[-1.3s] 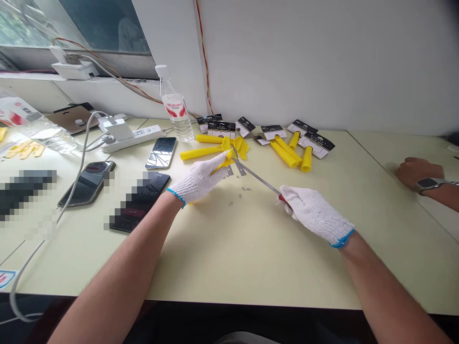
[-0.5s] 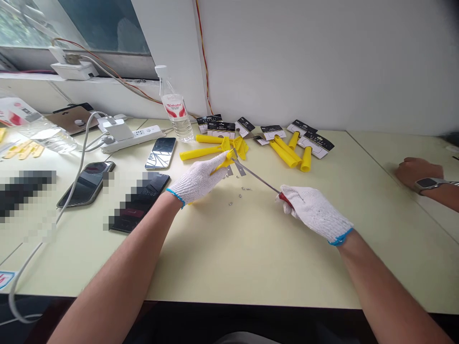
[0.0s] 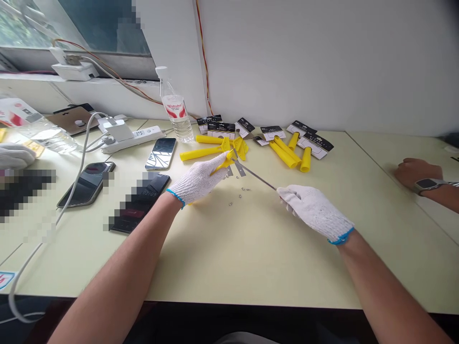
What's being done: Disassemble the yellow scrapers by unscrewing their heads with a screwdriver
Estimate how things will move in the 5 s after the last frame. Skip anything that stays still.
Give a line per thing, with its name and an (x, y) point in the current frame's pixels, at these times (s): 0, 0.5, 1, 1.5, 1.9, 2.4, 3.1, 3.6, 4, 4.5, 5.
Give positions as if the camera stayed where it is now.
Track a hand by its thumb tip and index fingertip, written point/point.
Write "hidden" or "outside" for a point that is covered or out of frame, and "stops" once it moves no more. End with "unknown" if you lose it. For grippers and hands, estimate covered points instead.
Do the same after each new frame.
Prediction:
red-handled screwdriver: (271, 186) (272, 179) (279, 187) (281, 171) (291, 176) (291, 176) (291, 176) (287, 176) (262, 181) stops
yellow plastic scraper: (214, 173) (211, 174) (210, 175) (213, 180) (213, 178) (211, 185) (209, 191) (199, 173) (196, 167) (200, 168) (200, 169)
metal scraper blade: (235, 153) (232, 152) (231, 152) (235, 152) (234, 150) (235, 156) (240, 165) (215, 142) (206, 135) (212, 137) (214, 139)
yellow scraper clamp plate: (230, 156) (227, 153) (227, 154) (231, 156) (229, 155) (231, 160) (235, 171) (214, 147) (206, 141) (211, 143) (212, 145)
left hand: (226, 171)/(226, 172) (225, 170)/(227, 169) (224, 170)/(226, 159) (227, 173)/(230, 162) (229, 172)/(232, 165) (229, 171)/(232, 169) (233, 171)/(227, 189) (220, 160)/(210, 167) (212, 155)/(204, 163) (216, 157)/(207, 166) (218, 157)/(204, 168)
right hand: (281, 193)/(282, 193) (283, 189)/(285, 186) (291, 182)/(294, 189) (271, 174)/(276, 168) (231, 160)/(237, 155) (249, 180)/(251, 183) (253, 175)/(254, 179) (290, 189)/(304, 196) (274, 187)/(279, 200) (268, 190)/(275, 202) (266, 191)/(271, 202)

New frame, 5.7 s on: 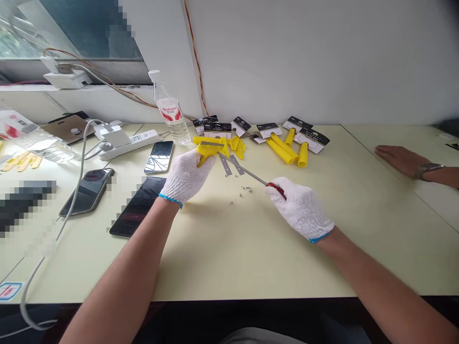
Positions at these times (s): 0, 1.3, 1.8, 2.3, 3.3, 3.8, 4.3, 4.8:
metal scraper blade: (211, 143) (220, 149) stops
yellow scraper clamp plate: (209, 148) (218, 154) stops
left hand: (213, 160)/(199, 169) (219, 163)/(206, 172) stops
right hand: (267, 188)/(270, 191) (271, 185)/(278, 202) (271, 184)/(279, 203) (268, 192)/(282, 199) (270, 187)/(282, 202) (269, 192)/(287, 200) (269, 190)/(281, 203) (273, 184)/(284, 202)

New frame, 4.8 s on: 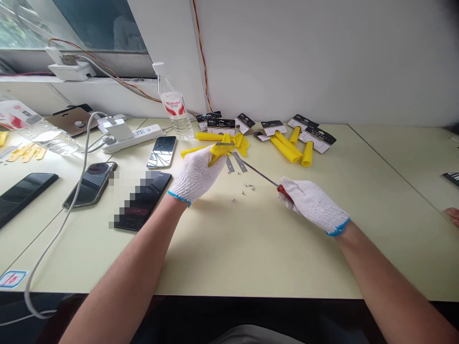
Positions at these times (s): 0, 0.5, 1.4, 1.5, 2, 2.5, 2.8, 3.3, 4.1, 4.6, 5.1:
right hand: (277, 182)/(288, 201) (274, 186)/(285, 199) (273, 189)/(288, 200) (279, 181)/(285, 202) (277, 185)/(279, 192) (273, 186)/(284, 200) (273, 186)/(285, 201) (271, 193)/(286, 200) (273, 190)/(286, 200) (275, 182)/(281, 203) (276, 183)/(284, 201)

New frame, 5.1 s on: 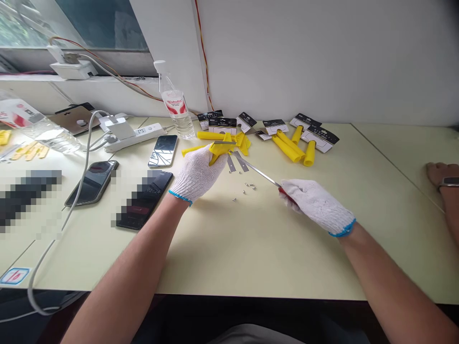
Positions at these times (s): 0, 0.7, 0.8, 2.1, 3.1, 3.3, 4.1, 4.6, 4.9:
red-handled screwdriver: (271, 181) (270, 183) (271, 182) (286, 170) stops
yellow plastic scraper: (209, 164) (208, 165) (209, 165) (195, 181) (190, 186) (188, 186) (183, 181) (179, 174) (179, 163)
metal scraper blade: (224, 142) (224, 143) (225, 143) (213, 145) hidden hidden hidden (233, 156) (233, 156)
yellow scraper clamp plate: (222, 147) (223, 148) (223, 148) (211, 151) (214, 160) (213, 159) (215, 153) (261, 137) (255, 139)
left hand: (222, 157)/(214, 166) (223, 157)/(210, 166) (222, 157)/(210, 166) (217, 161)/(211, 169) (219, 160)/(211, 176) (217, 160)/(209, 174) (209, 156)/(204, 174) (200, 145)/(196, 164) (198, 140)/(200, 151)
right hand: (278, 182)/(286, 201) (277, 181)/(281, 202) (274, 189)/(285, 198) (288, 177)/(294, 175) unknown

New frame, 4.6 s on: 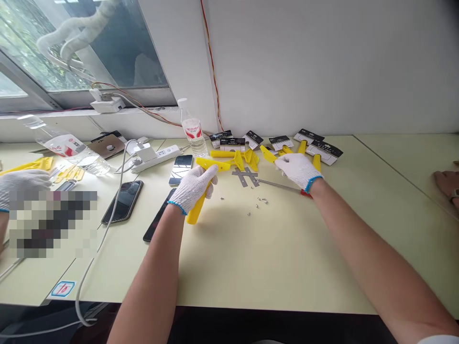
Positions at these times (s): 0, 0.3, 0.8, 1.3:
yellow plastic scraper: (200, 193) (200, 182) (224, 188) (203, 175)
yellow scraper clamp plate: (269, 155) (264, 158) (256, 162) (256, 162)
left hand: (218, 166)/(214, 183) (216, 162)/(217, 171) (240, 187)/(240, 164) (221, 167)/(219, 156)

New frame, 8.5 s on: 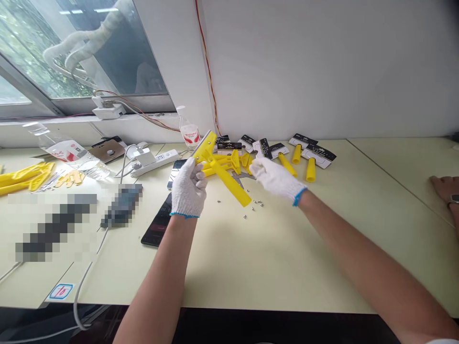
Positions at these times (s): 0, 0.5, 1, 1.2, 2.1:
red-handled screwdriver: hidden (291, 193) (296, 190) (297, 189) (283, 205)
yellow plastic scraper: (223, 173) (235, 181) (216, 182) (215, 183) (226, 190)
left hand: (196, 157)/(194, 163) (242, 173)/(244, 181) (226, 170)/(216, 158) (226, 172)/(216, 160) (242, 193)/(236, 190)

